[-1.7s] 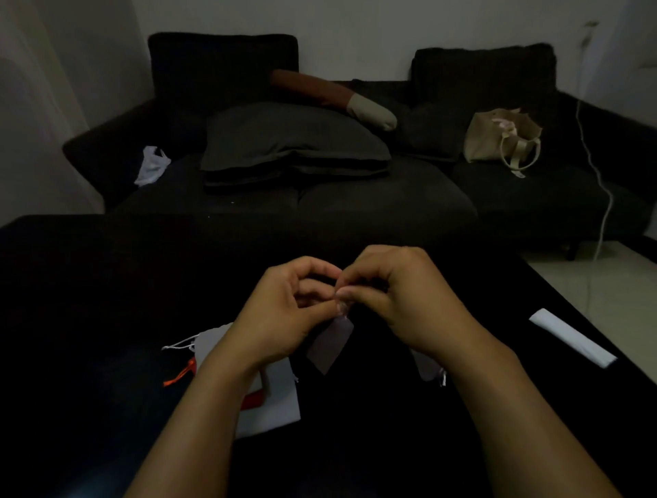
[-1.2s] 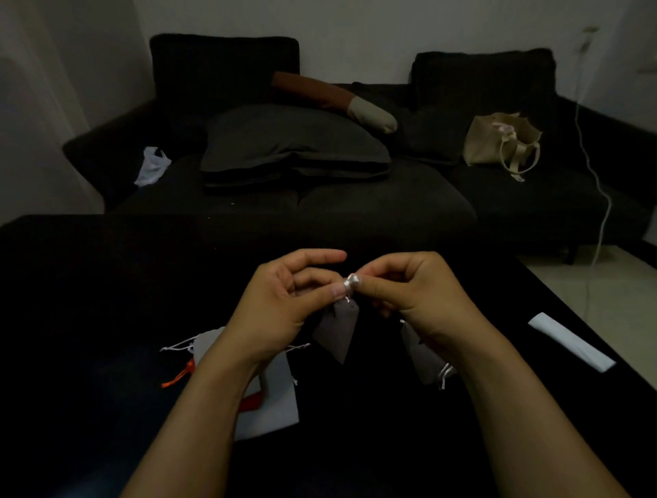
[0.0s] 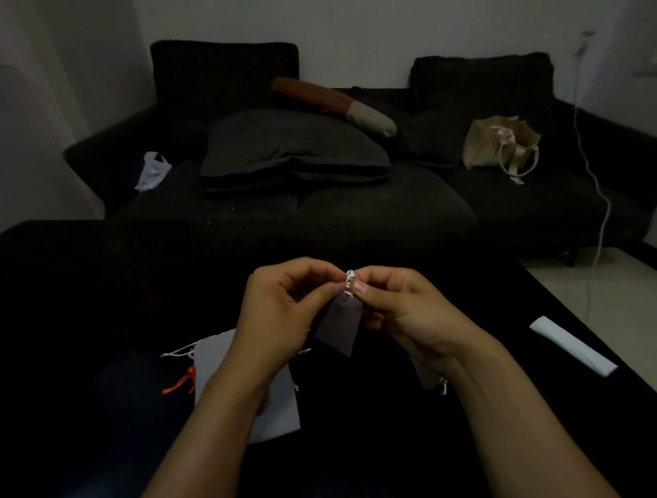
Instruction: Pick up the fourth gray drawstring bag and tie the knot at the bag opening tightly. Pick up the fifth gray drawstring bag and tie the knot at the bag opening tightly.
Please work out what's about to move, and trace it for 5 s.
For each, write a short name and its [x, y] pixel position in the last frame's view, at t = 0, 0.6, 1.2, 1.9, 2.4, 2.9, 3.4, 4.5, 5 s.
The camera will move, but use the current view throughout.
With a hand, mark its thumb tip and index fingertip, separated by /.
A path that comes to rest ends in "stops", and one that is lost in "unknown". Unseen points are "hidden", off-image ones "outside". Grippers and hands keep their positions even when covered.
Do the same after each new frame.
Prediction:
small dark gray drawstring bag: [340, 324] [351, 346] [352, 346] [345, 303] [359, 323] [386, 359] stops
small gray drawstring bag: hidden hidden hidden hidden hidden hidden hidden [333, 293] [365, 311]
medium light gray drawstring bag: [254, 394] [254, 394] [254, 394] [254, 394] [254, 394] [245, 390] [201, 349] [199, 396] [199, 396]
small light gray drawstring bag: [211, 351] [211, 351] [211, 351] [211, 351] [211, 351] [236, 355] [201, 337] [195, 356] [195, 356]
red drawstring bag: [253, 410] [253, 410] [253, 410] [253, 410] [253, 410] [248, 411] [203, 357] [196, 413] [196, 413]
left hand: [338, 287]/[346, 275] [353, 310]/[363, 297] [344, 312]/[350, 309] [332, 297]/[337, 297] [318, 324]/[317, 311] [250, 435]/[234, 333] [213, 364]/[211, 338] [327, 269]/[334, 258] [334, 279]/[334, 307]
right hand: [350, 285]/[335, 293] [345, 296]/[349, 310] [343, 293]/[344, 308] [355, 268]/[350, 291] [360, 334]/[351, 326] [273, 391]/[284, 366] [247, 364]/[248, 324] [370, 272]/[361, 267] [396, 273]/[396, 284]

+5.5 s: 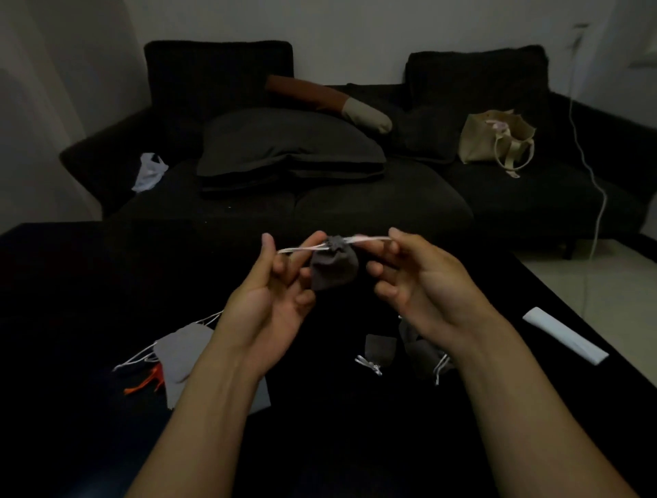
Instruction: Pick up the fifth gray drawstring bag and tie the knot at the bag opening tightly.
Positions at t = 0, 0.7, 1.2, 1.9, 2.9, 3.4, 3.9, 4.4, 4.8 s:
small gray drawstring bag: [334, 266] [333, 304] [340, 315] [342, 309] [357, 321] [338, 307] [356, 330] [366, 327] [359, 321]
left hand: [271, 235]/[282, 267] [296, 239]/[310, 264] [327, 253]/[348, 267] [329, 265]/[340, 260] [353, 296]/[364, 301] [333, 273]/[342, 270] [343, 286]/[346, 276] [346, 283]/[350, 270] [344, 280]/[348, 268]
right hand: [383, 233]/[382, 250] [364, 242]/[370, 259] [356, 242]/[353, 261] [349, 257]/[343, 252] [345, 282]/[345, 283] [348, 290]/[346, 281] [346, 304]/[348, 295] [346, 292]/[334, 281] [341, 284]/[333, 272]

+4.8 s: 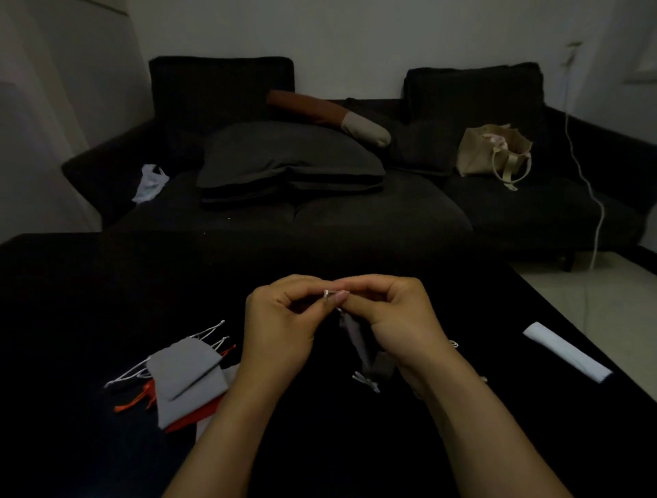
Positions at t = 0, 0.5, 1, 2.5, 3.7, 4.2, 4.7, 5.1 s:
small gray drawstring bag: [355, 338] [344, 323] [326, 306] [342, 280] [343, 317] [318, 328] [324, 333] [316, 365]
left hand: [341, 295]/[345, 283] [327, 271]/[338, 266] [294, 261]/[310, 260] [313, 277]/[328, 262] [320, 301]/[329, 305] [314, 278]/[333, 286] [320, 291]/[337, 289] [329, 315]/[334, 314]
right hand: [338, 299]/[329, 287] [341, 277]/[343, 263] [356, 267]/[353, 257] [339, 285]/[339, 256] [344, 293]/[339, 301] [335, 299]/[328, 298] [339, 295]/[329, 285] [333, 317]/[321, 310]

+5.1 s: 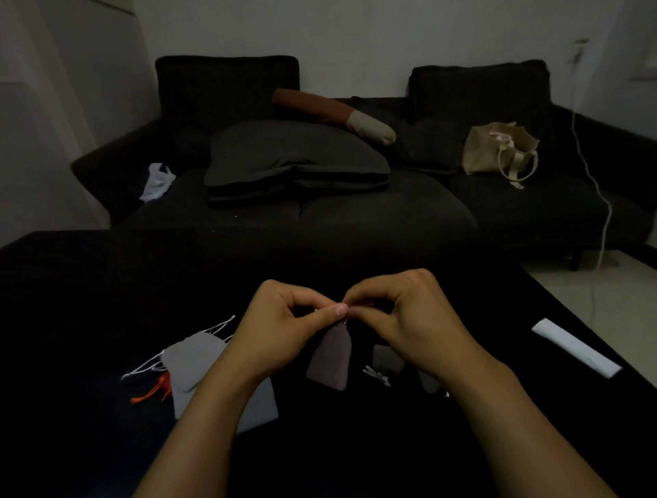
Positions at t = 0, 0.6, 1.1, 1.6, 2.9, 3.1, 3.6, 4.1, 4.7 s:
small gray drawstring bag: [331, 357] [335, 336] [344, 335] [359, 350] [368, 328] [366, 333] [369, 329] [371, 335] [378, 325]
left hand: [344, 308]/[348, 308] [341, 293]/[352, 292] [339, 294]/[339, 276] [345, 313]/[349, 296] [354, 286]/[358, 283] [353, 287]/[360, 286] [356, 292]/[363, 289] [353, 296]/[358, 288] [351, 286]/[359, 278]
right hand: [347, 310]/[335, 303] [349, 292]/[347, 292] [354, 299]/[347, 290] [350, 316]/[342, 309] [356, 298]/[350, 294] [359, 302]/[356, 295] [363, 300]/[356, 300] [358, 294]/[349, 304] [368, 286]/[349, 295]

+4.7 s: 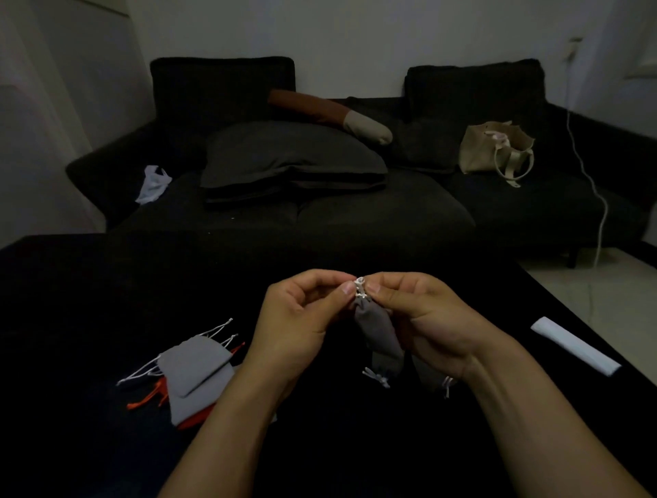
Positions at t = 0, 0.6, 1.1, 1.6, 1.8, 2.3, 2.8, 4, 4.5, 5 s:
small gray drawstring bag: [377, 327] [371, 325] [365, 331] [362, 331] [360, 330] [363, 329] [375, 334] [379, 324] [357, 320] [351, 314]
left hand: [348, 287]/[357, 279] [350, 281]/[360, 283] [348, 286]/[360, 283] [348, 283]/[355, 280] [346, 281]/[356, 279] [347, 287]/[354, 276] [347, 301]/[360, 285] [357, 299]/[359, 300] [344, 294]/[354, 285] [332, 294]/[343, 284]
right hand: [366, 287]/[347, 296] [362, 283]/[345, 299] [357, 290]/[340, 304] [358, 289]/[344, 295] [352, 296]/[343, 296] [356, 289]/[337, 296] [358, 293]/[338, 304] [354, 279]/[348, 294] [357, 272]/[347, 291] [357, 274]/[351, 289]

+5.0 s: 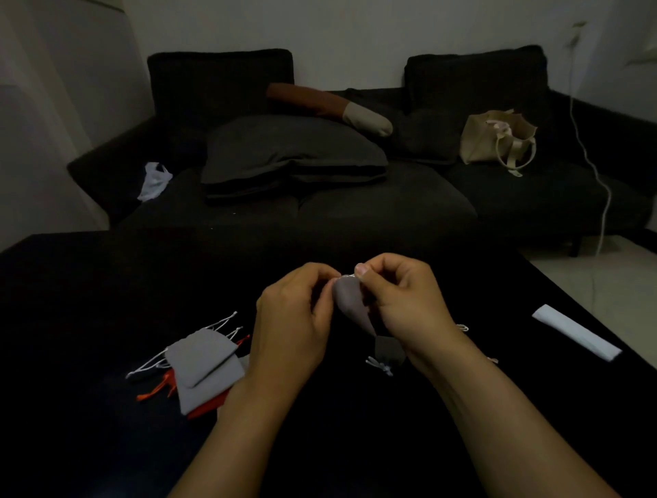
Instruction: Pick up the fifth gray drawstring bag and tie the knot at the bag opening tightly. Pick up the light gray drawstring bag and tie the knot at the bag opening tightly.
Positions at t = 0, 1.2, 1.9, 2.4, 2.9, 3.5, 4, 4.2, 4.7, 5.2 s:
small gray drawstring bag: [353, 304] [353, 349] stops
medium light gray drawstring bag: [210, 385] [187, 383] [174, 381] [223, 284] [364, 298] [372, 301] [358, 289] [343, 261] [358, 268] [359, 300]
small light gray drawstring bag: [200, 355] [191, 353] [200, 347] [202, 350] [207, 343] stops
red drawstring bag: [208, 406] [203, 400] [207, 400] [198, 383] stops
left hand: [334, 284]/[344, 274] [218, 399]/[203, 351] [208, 391]/[216, 356] [225, 319]/[230, 298] [364, 273]/[362, 253] [308, 245]/[346, 251] [265, 247]/[287, 256] [246, 239]/[258, 268] [276, 233]/[295, 264] [327, 245]/[343, 252]
right hand: [358, 265]/[352, 280] [216, 389]/[225, 369] [233, 350]/[224, 359] [284, 279]/[276, 272] [387, 232]/[361, 239] [399, 231]/[409, 275] [421, 227]/[421, 249] [419, 224]/[418, 252] [400, 223]/[400, 254] [368, 257]/[357, 251]

